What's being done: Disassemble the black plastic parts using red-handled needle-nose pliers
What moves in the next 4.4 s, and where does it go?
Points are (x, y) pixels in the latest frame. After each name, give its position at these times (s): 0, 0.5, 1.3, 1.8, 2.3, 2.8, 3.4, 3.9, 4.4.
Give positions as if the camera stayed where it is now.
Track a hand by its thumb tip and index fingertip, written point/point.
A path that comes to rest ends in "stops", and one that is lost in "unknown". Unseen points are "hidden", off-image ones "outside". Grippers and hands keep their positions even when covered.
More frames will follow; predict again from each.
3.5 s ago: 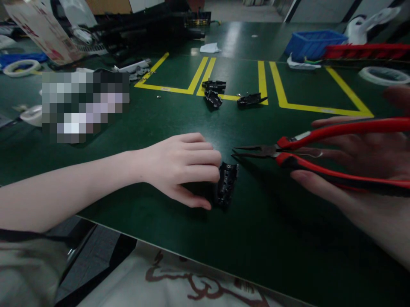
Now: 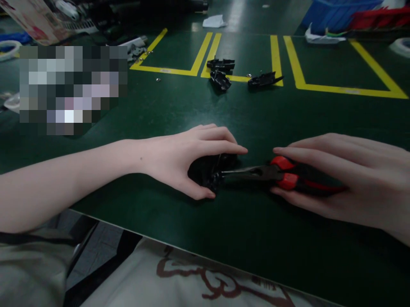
red-handled needle-nose pliers: (281, 174) (274, 176) (275, 176) (283, 175) (288, 182) (287, 180) stops
black plastic part: (213, 171) (213, 172) (214, 168) (217, 169) (216, 183) (217, 180) stops
left hand: (213, 195)/(249, 158) (210, 192)/(249, 160) (220, 203)/(250, 157) (232, 206)/(259, 152) (230, 218)/(242, 175) (228, 208)/(243, 171) (229, 206)/(243, 171) (229, 211)/(242, 175) (229, 206)/(236, 177)
right hand: (278, 186)/(272, 157) (275, 185)/(274, 162) (272, 191)/(277, 172) (285, 180)/(287, 171) (295, 178)/(287, 171) (293, 180)/(288, 170) (293, 184)/(284, 174) (291, 180)/(283, 169) (286, 183)/(280, 170)

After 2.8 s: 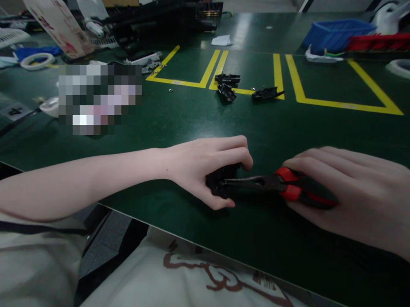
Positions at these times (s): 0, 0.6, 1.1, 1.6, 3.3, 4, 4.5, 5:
red-handled needle-nose pliers: (286, 184) (284, 184) (284, 184) (283, 184) hidden (289, 170) (305, 164) (297, 173)
black plastic part: (222, 181) (222, 180) (223, 179) (224, 180) (224, 172) (220, 164) stops
left hand: (231, 207)/(246, 174) (233, 205)/(246, 174) (232, 209)/(245, 177) (233, 204)/(239, 180) (232, 201)/(265, 167) (228, 201)/(256, 171) (227, 200)/(271, 165) (228, 197)/(270, 150)

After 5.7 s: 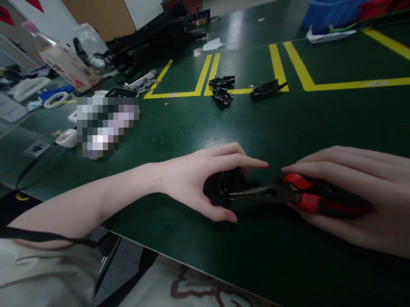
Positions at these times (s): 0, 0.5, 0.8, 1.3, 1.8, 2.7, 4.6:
red-handled needle-nose pliers: (299, 193) (293, 191) (292, 192) (294, 193) (294, 194) (295, 197) (291, 176)
black plastic part: (222, 188) (222, 191) (222, 191) (223, 189) (221, 188) (223, 191) (220, 175)
left hand: (228, 223)/(274, 170) (234, 227)/(275, 175) (234, 226)/(274, 175) (235, 228)/(274, 176) (238, 237)/(273, 176) (236, 233)/(272, 176) unknown
right hand: (303, 199)/(289, 174) (291, 207)/(285, 176) (290, 207)/(286, 178) (293, 209)/(289, 184) unknown

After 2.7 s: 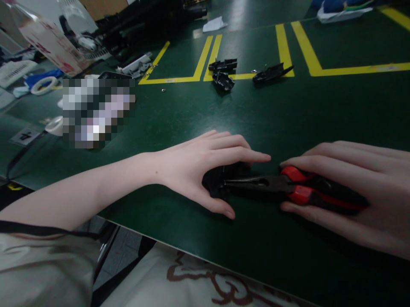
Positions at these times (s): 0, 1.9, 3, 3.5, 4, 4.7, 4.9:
red-handled needle-nose pliers: (295, 185) (293, 164) (298, 172) (302, 166) (301, 181) (299, 185) (296, 184)
black plastic part: (221, 181) (219, 164) (219, 164) (228, 163) (240, 161) (225, 165) (222, 166)
right hand: (289, 202)/(287, 174) (284, 181)/(283, 151) (302, 186)/(295, 154) (305, 179)/(299, 148) (295, 192)/(298, 162) (305, 181)/(291, 157) (300, 180)/(291, 156)

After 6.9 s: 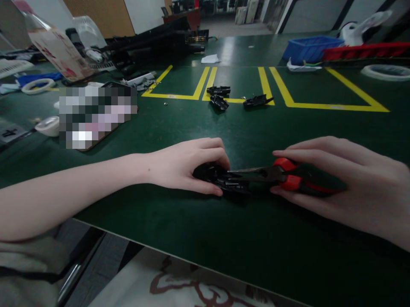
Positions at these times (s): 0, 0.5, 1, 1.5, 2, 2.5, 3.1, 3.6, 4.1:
red-handled needle-nose pliers: (284, 175) (283, 183) (284, 185) (287, 186) (285, 186) (286, 189) (287, 188) (284, 188) (288, 185)
black plastic part: (222, 179) (221, 181) (221, 181) (224, 178) (225, 177) (228, 176) stops
left hand: (221, 193)/(227, 173) (226, 196)/(242, 172) (229, 196)/(243, 173) (231, 194)/(242, 171) (229, 190)/(241, 171) (232, 191)/(239, 169) (233, 190)/(240, 170) (235, 189)/(237, 169) (237, 191)/(238, 171)
right hand: (284, 180)/(277, 158) (286, 190)/(275, 169) (287, 193)/(276, 172) (287, 192)/(285, 173) (284, 196)/(282, 176) (285, 202)/(279, 180) (284, 191)/(285, 175) (282, 199)/(279, 182) (295, 188)/(290, 178)

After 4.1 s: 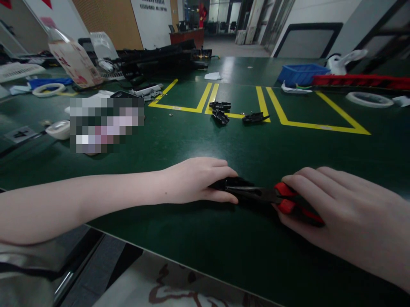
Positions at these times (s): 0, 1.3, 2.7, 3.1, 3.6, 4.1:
red-handled needle-nose pliers: (282, 197) (286, 197) (283, 205) (288, 208) stops
left hand: (235, 201)/(236, 182) (225, 205)/(227, 180) (227, 213)/(213, 187) (227, 212)/(216, 187) (228, 210)/(216, 186) (228, 207)/(214, 186)
right hand: (288, 200)/(284, 191) (294, 205)/(282, 190) (285, 213)/(272, 194) (292, 217)/(274, 193) (293, 214)/(281, 193) (298, 220)/(279, 191)

